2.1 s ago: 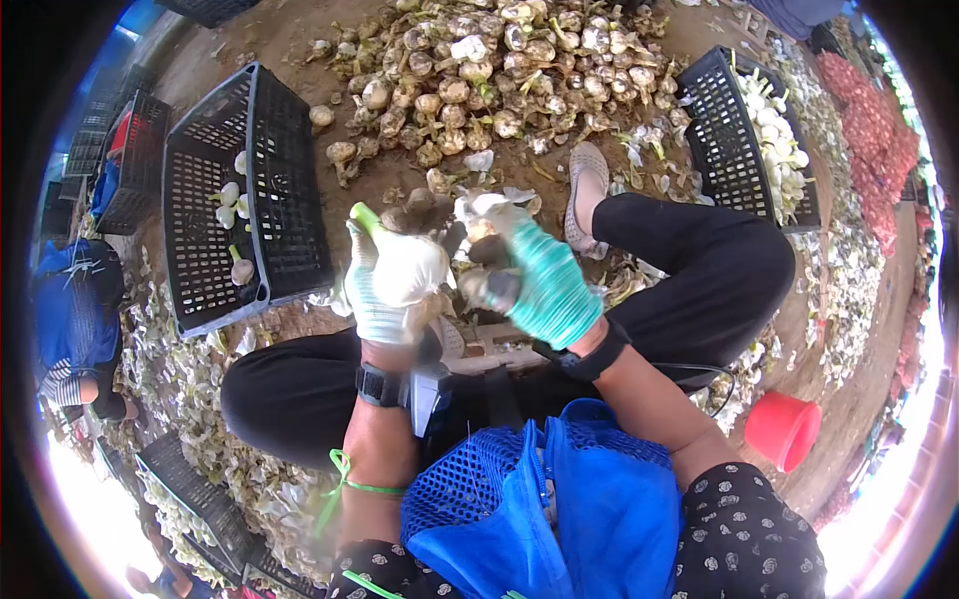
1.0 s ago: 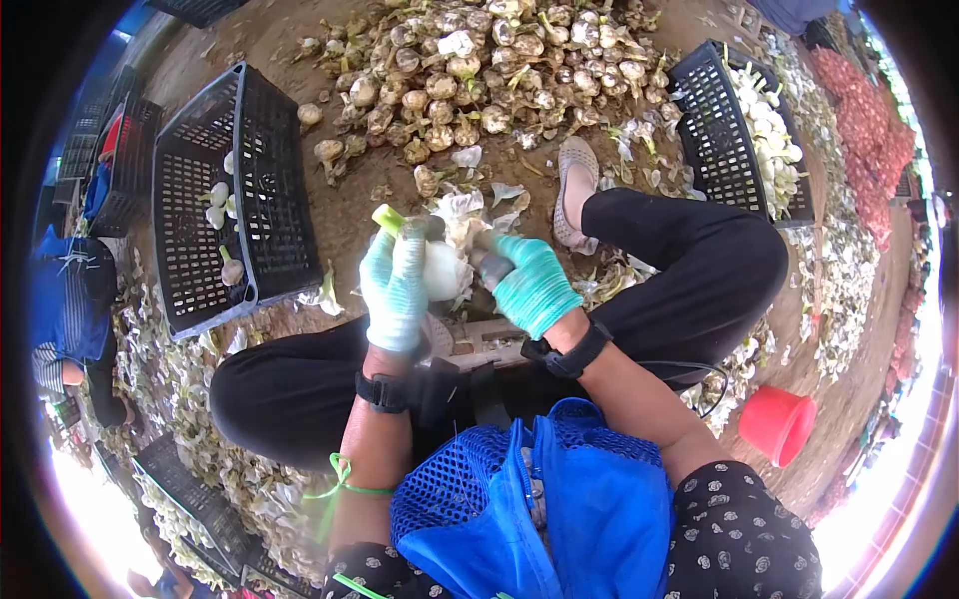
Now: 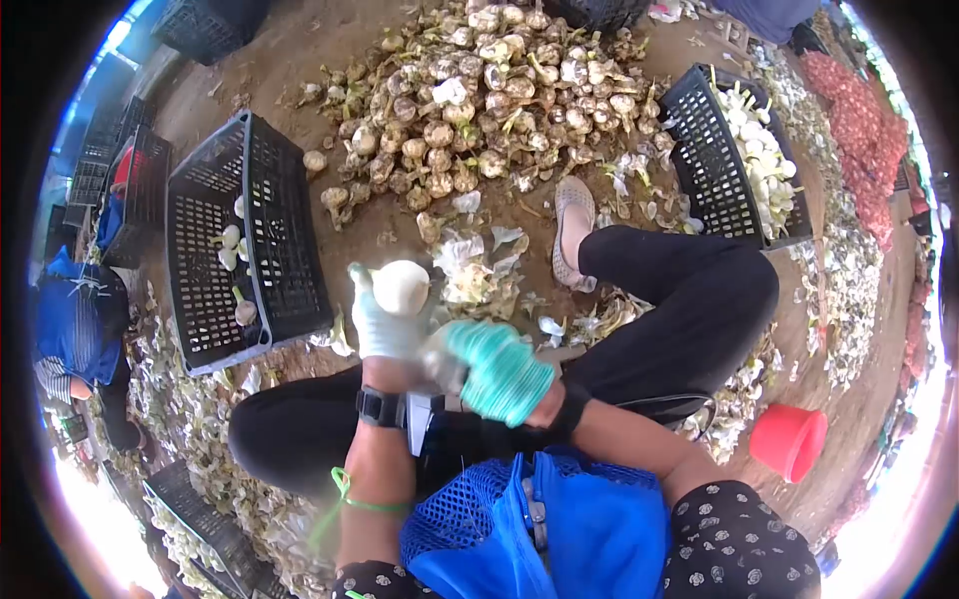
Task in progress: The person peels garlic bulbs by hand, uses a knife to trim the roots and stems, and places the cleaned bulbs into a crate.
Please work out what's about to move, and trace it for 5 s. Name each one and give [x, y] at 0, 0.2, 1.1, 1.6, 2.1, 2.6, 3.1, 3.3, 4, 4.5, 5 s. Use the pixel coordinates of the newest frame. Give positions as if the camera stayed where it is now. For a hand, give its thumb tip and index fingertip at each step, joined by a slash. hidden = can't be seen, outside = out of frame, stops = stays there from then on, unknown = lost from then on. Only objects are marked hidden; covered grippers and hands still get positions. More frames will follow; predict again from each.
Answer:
small knife: [444, 364] [487, 307] [536, 261] [756, 186] [478, 310] hidden hidden hidden hidden [505, 317] [496, 299]
garlic bulb with green stem: [400, 286] [423, 276] [526, 234] [759, 159] hidden hidden hidden hidden hidden hidden hidden
garlic bulb with short stem: [334, 198] [334, 198] [334, 198] [334, 198] [334, 198] [385, 223] [458, 261] [454, 287] [458, 310] [461, 328] [452, 290]
left hand: [349, 266]/[402, 263] [379, 252]/[429, 250] [488, 207]/[521, 218] [470, 219]/[478, 222] [350, 246]/[346, 246] [340, 201]/[339, 180] [452, 241]/[461, 249] [483, 287]/[468, 241] [514, 345]/[492, 292] [465, 345]/[472, 298] [442, 315]/[440, 278]
right hand: [435, 368]/[430, 342] [472, 298]/[492, 253] [544, 249]/[560, 218] [753, 173]/[763, 163] [471, 305]/[464, 297] [461, 289]/[458, 284] [481, 250]/[496, 236] [485, 259]/[493, 256] [535, 290]/[536, 286] [484, 317]/[479, 308] [486, 297]/[488, 291]

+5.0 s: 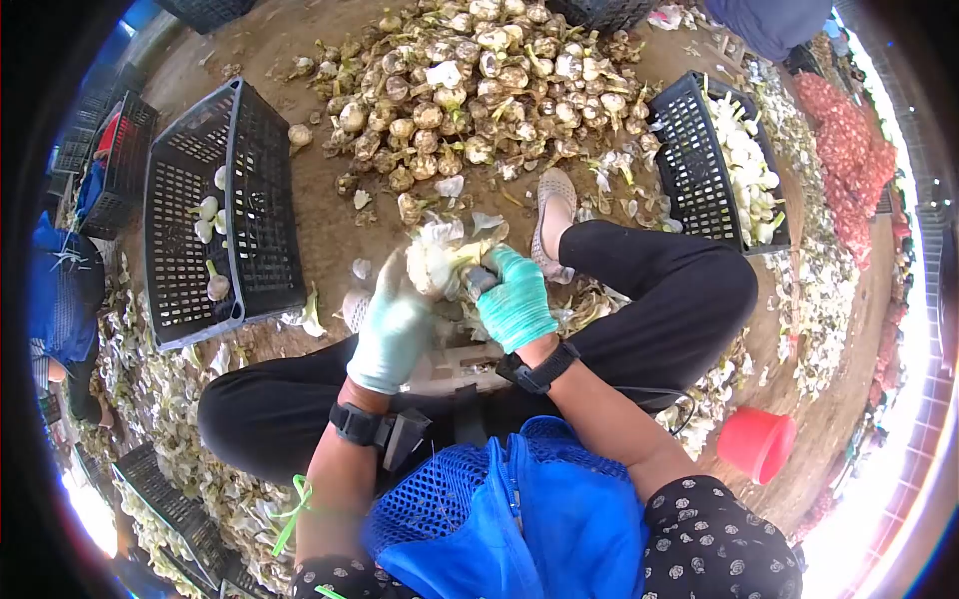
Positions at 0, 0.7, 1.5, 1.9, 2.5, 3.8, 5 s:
small knife: [479, 280] [498, 261] [472, 289] [458, 306] [438, 308] [469, 304] [458, 314]
garlic bulb with short stem: [433, 270] [441, 294] [418, 312] [410, 310] [410, 302] [415, 305] [415, 311]
left hand: [425, 292]/[424, 255] [429, 312]/[431, 260] [412, 282]/[425, 276] [401, 277]/[412, 261] [401, 265]/[404, 268] [415, 274]/[413, 273] [408, 270]/[424, 273]
right hand: [469, 277]/[472, 271] [500, 249]/[498, 235] [469, 282]/[467, 265] [445, 303]/[446, 285] [435, 298]/[434, 270] [446, 297]/[449, 290] [445, 308]/[457, 291]

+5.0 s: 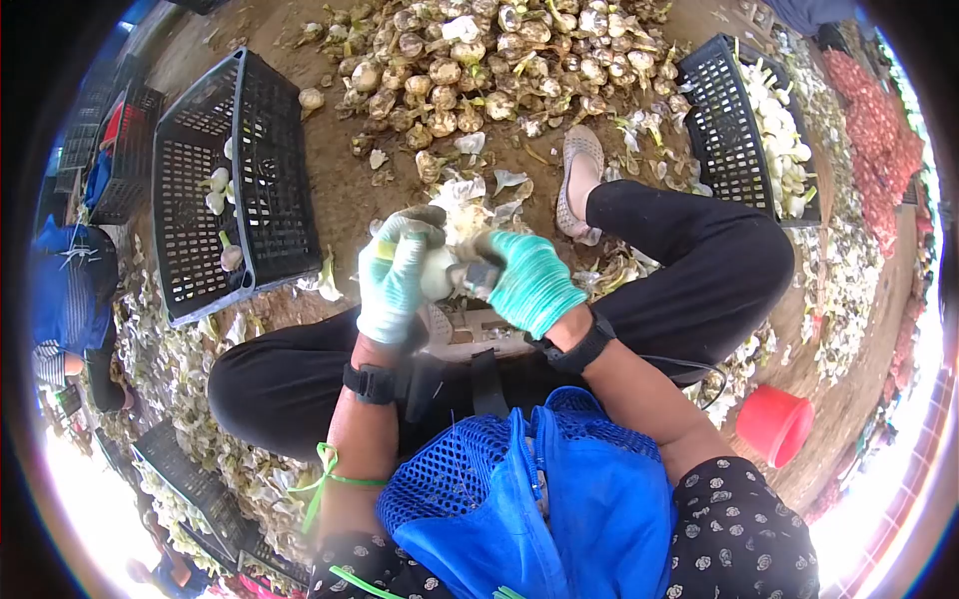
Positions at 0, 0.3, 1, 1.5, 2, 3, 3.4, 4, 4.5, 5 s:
small knife: [478, 276] [483, 263] [476, 264] [472, 256] [475, 268] [513, 200] [501, 224] [496, 245] [488, 252] [488, 251]
garlic bulb with short stem: [432, 273] [416, 273] [424, 275] [416, 286] [361, 265] [259, 221] [226, 206] stops
garlic bulb with green stem: [427, 166] [427, 166] [427, 166] [427, 166] [427, 166] [430, 181] [463, 244] [455, 265] stops
left hand: [422, 228]/[440, 231] [377, 219]/[423, 232] [390, 225]/[426, 230] [348, 225]/[410, 245] [290, 210]/[333, 206] [446, 181]/[425, 156] [474, 248]/[461, 197] [458, 288]/[458, 234] [441, 279]/[449, 234] [415, 266]/[445, 231]
right hand: [464, 268]/[477, 250] [486, 259]/[485, 256] [470, 263]/[469, 262] [448, 250]/[452, 243] [459, 264]/[460, 249] [500, 191]/[495, 183] [483, 217]/[490, 205] [477, 236]/[481, 235] [463, 240]/[482, 250] [470, 242]/[473, 238]

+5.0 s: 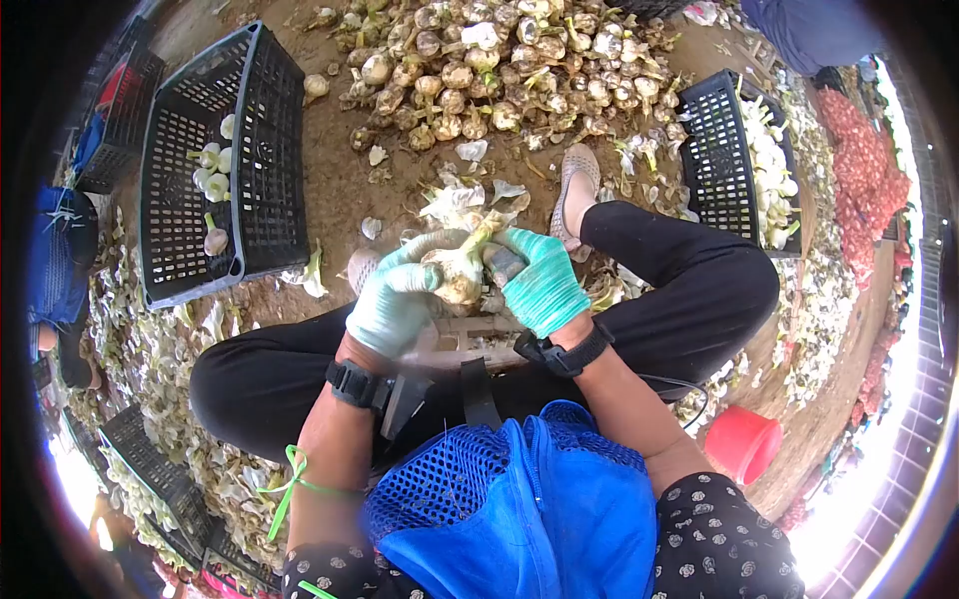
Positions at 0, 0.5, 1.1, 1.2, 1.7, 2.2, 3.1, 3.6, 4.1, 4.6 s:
small knife: [502, 262] [500, 265] [493, 269] [496, 265] [525, 234] [506, 249] [492, 269] [512, 260] [519, 259] [491, 281]
garlic bulb with green stem: [457, 276] [451, 272] [434, 241] [438, 237] [436, 243] [468, 249] [454, 275] [448, 274] [433, 291] [441, 288]
left hand: [436, 271]/[463, 238] [419, 253]/[457, 235] [394, 219]/[436, 217] [398, 219]/[433, 212] [423, 255]/[430, 216] [447, 251]/[445, 228] [442, 246]/[454, 231] [429, 238]/[450, 227] [423, 235]/[441, 247] [434, 242]/[448, 248]
right hand: [486, 251]/[487, 248] [485, 257]/[482, 243] [480, 259]/[480, 259] [483, 256]/[480, 254] [508, 230]/[517, 203] [490, 249]/[488, 227] [473, 261]/[480, 245] [492, 260]/[491, 247] [492, 255]/[494, 240] [473, 279]/[477, 261]

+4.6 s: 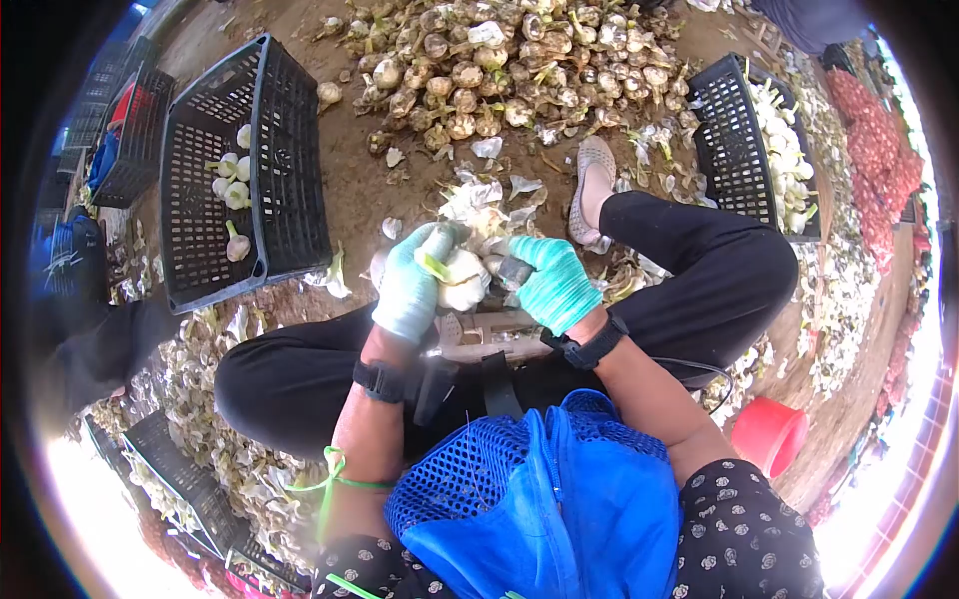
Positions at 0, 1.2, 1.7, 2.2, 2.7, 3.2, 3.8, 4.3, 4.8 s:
small knife: [508, 270] [540, 233] [467, 278] [488, 245] [502, 225] [522, 209] [531, 236] [539, 240] [545, 238]
garlic bulb with green stem: [460, 280] [443, 246] [419, 243] [240, 128] stops
garlic bulb with long stem: [402, 102] [402, 102] [402, 102] [402, 102] [406, 95] [482, 218] [490, 251] [471, 263] [466, 234]
left hand: [450, 233]/[464, 239] [416, 218]/[441, 214] [386, 217]/[398, 211] [389, 122]/[380, 115] [408, 105]/[399, 91] [505, 233]/[481, 181] [526, 270]/[472, 205] [446, 236]/[479, 217] [431, 229]/[485, 221]
right hand: [490, 268]/[494, 251] [527, 236]/[530, 226] [463, 270]/[469, 264] [496, 244]/[479, 224] [495, 220]/[486, 212] [508, 199]/[507, 203] [533, 226]/[527, 222] [517, 229]/[519, 224] [521, 227]/[516, 220]

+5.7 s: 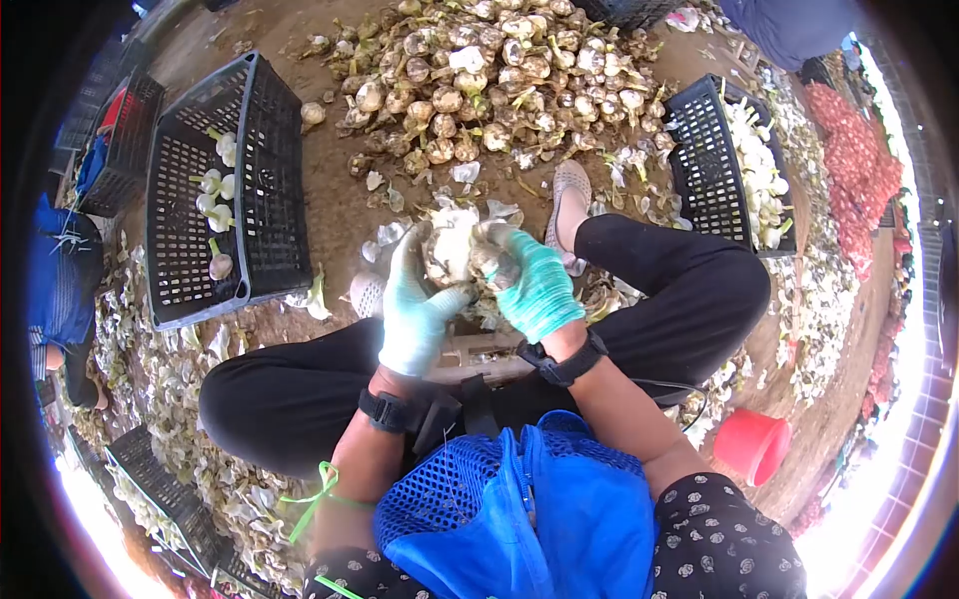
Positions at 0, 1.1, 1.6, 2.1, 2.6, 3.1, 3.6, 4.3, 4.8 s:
small knife: [499, 270] [503, 270] [510, 269] [491, 299] [492, 297] [492, 282] [524, 272] [522, 264] [516, 272]
garlic bulb with long stem: [451, 255] [461, 269] [452, 262] [452, 260] [416, 258] [451, 275] [455, 270] [445, 271] [454, 277]
left hand: [474, 290]/[434, 225] [484, 298]/[443, 244] [475, 289]/[428, 235] [442, 290]/[434, 234] [391, 254]/[418, 239] [433, 268]/[444, 244] [438, 269]/[446, 243] [415, 265]/[443, 241] [431, 269]/[454, 245]
right hand: [482, 261]/[485, 241] [491, 265]/[495, 241] [484, 264]/[488, 243] [481, 293]/[483, 268] [502, 301]/[497, 284] [484, 270]/[482, 244] [503, 265]/[500, 254] [507, 258]/[502, 244] [508, 271]/[498, 254]

